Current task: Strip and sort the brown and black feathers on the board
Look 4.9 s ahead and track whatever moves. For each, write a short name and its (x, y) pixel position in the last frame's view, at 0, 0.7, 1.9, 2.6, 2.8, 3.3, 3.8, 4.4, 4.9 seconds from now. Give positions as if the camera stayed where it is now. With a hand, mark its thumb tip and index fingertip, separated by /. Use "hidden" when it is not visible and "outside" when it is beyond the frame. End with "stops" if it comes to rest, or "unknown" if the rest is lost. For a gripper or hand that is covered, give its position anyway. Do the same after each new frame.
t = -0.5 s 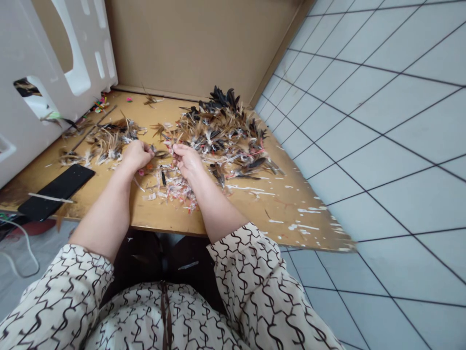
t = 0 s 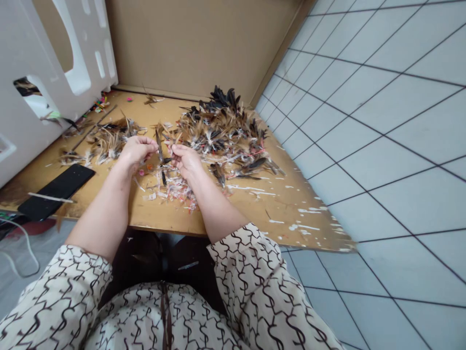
left hand: (159, 149)/(157, 147) (164, 144)/(161, 144) (175, 150)/(165, 149) (174, 147)/(163, 148) (176, 148)/(163, 148) (173, 147)/(162, 149) (171, 147)/(160, 149) (166, 161)/(163, 161) (163, 154)/(160, 154)
right hand: (169, 147)/(170, 147) (168, 148)/(170, 149) (168, 148)/(170, 149) (167, 149)/(168, 149) (168, 149)/(169, 150) (166, 150)/(168, 152) (161, 154)/(164, 158) (172, 145)/(172, 149) (173, 144)/(173, 149)

